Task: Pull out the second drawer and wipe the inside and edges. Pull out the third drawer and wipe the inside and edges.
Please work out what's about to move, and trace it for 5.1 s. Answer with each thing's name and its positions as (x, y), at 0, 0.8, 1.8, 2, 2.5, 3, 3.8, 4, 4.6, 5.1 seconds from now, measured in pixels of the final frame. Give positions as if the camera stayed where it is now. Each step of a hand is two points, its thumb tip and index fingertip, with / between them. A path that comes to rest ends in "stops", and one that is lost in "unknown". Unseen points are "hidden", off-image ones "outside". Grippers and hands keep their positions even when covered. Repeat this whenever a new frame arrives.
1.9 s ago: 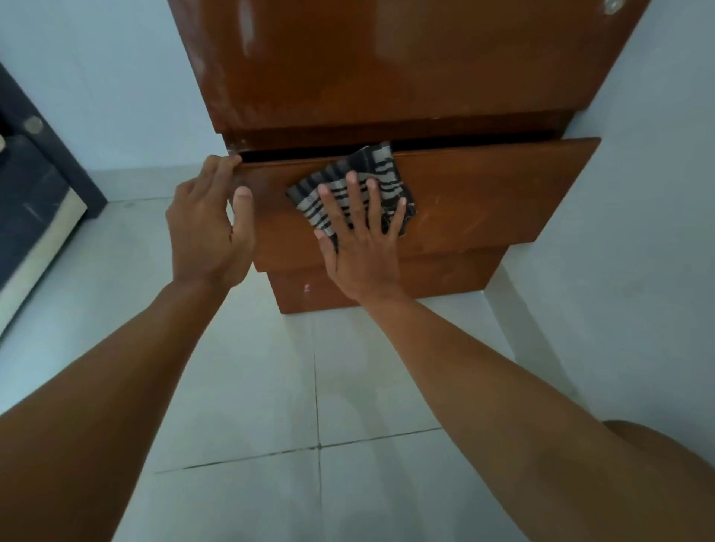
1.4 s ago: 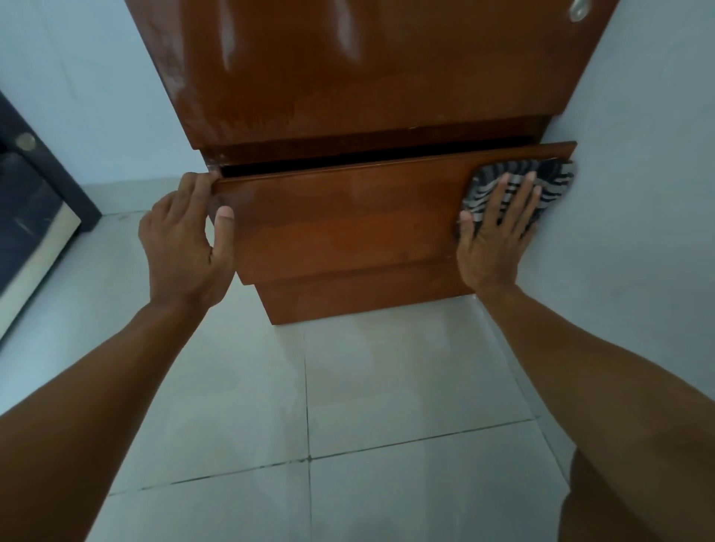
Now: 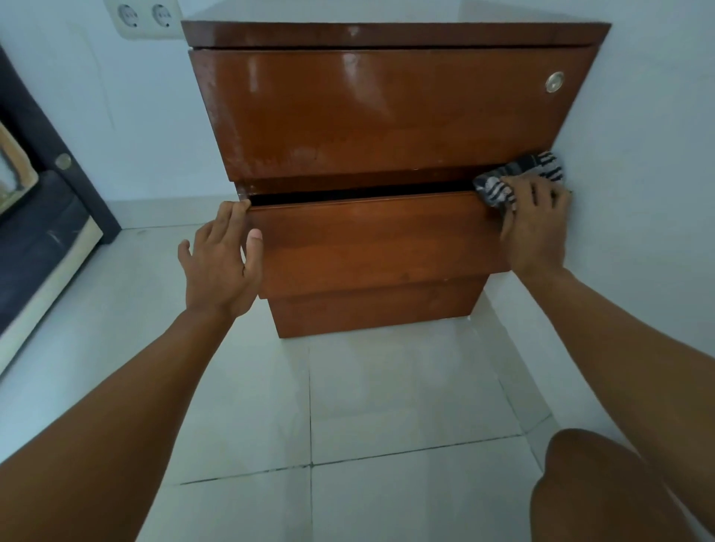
dark striped rag: (518, 181) (305, 260) (476, 223) (439, 209) (427, 196) (318, 133) (542, 114) (431, 91) (528, 143) (389, 310)
second wooden drawer: (385, 240) (379, 245) (386, 237) (383, 234) (377, 222) stops
left hand: (254, 229)/(244, 202) (248, 233)/(244, 204) (267, 238)/(238, 198) (277, 231)/(239, 197) (278, 222)/(237, 186) (261, 222)/(239, 183) (278, 227)/(246, 188) (279, 225)/(245, 187) (280, 225)/(245, 184) (278, 317)/(259, 285)
right hand: (519, 202)/(516, 181) (270, 288)/(279, 256) (458, 247)/(484, 210) (416, 235)/(431, 195) (416, 225)/(428, 178) (299, 188)/(289, 137) (521, 143)/(552, 95) (417, 140)/(418, 82) (509, 179)/(546, 123) (386, 319)/(397, 280)

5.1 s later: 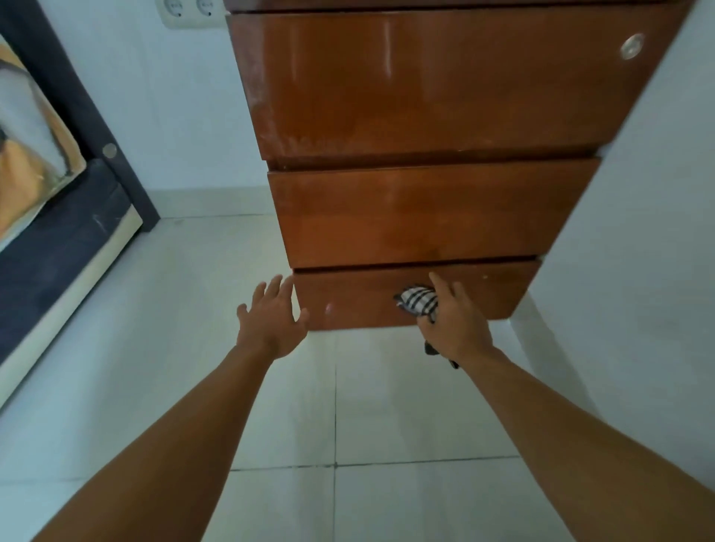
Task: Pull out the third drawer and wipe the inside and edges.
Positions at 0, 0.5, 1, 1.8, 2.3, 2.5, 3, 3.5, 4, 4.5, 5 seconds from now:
dark striped rag: (425, 306) (413, 311) (413, 309) (314, 277) (402, 276) (454, 271) (524, 265) (393, 283) (374, 277) (511, 269) (474, 288)
third wooden drawer: (397, 295) (402, 291) (406, 292) (408, 299) (410, 298) (413, 298) (414, 299) (410, 303) (401, 313) (406, 309) (403, 307)
left hand: (307, 307)/(289, 273) (323, 308)/(300, 266) (329, 308)/(310, 275) (296, 317)/(298, 292) (312, 313)/(300, 275) (319, 313)/(300, 276) (318, 319)/(300, 278) (312, 329)/(300, 277) (311, 332)/(301, 282) stops
right hand: (422, 315)/(435, 274) (409, 318)/(423, 262) (413, 316)/(419, 267) (311, 299)/(306, 274) (397, 305)/(396, 271) (449, 302)/(446, 271) (527, 281)/(522, 266) (386, 306)/(387, 272) (349, 301)/(359, 276) (480, 285)/(504, 263) (461, 308)/(479, 280)

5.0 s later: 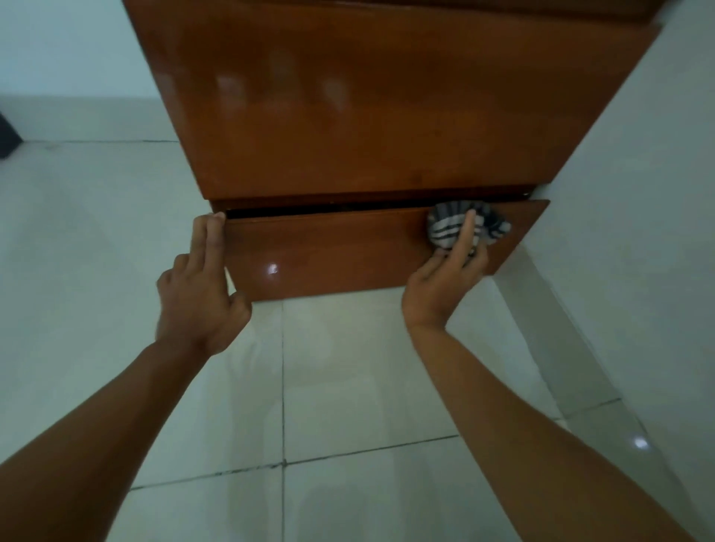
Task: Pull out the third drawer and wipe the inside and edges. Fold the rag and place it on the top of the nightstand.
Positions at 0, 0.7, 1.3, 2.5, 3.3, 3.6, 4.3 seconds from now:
dark striped rag: (464, 226) (329, 264) (505, 247) (415, 258) (407, 252) (403, 252) (462, 122)
third wooden drawer: (374, 250) (371, 253) (383, 249) (384, 241) (374, 234) (370, 230) (324, 189)
left hand: (245, 297)/(224, 220) (247, 266)/(220, 217) (248, 268)/(220, 217) (254, 267)/(216, 216) (245, 249)/(206, 199) (254, 248)/(210, 196) (376, 113)/(372, 114)
right hand: (446, 252)/(471, 215) (277, 285)/(313, 249) (497, 229)/(528, 239) (410, 270)/(433, 208) (408, 262)/(420, 198) (403, 260)/(417, 195) (479, 46)/(446, 76)

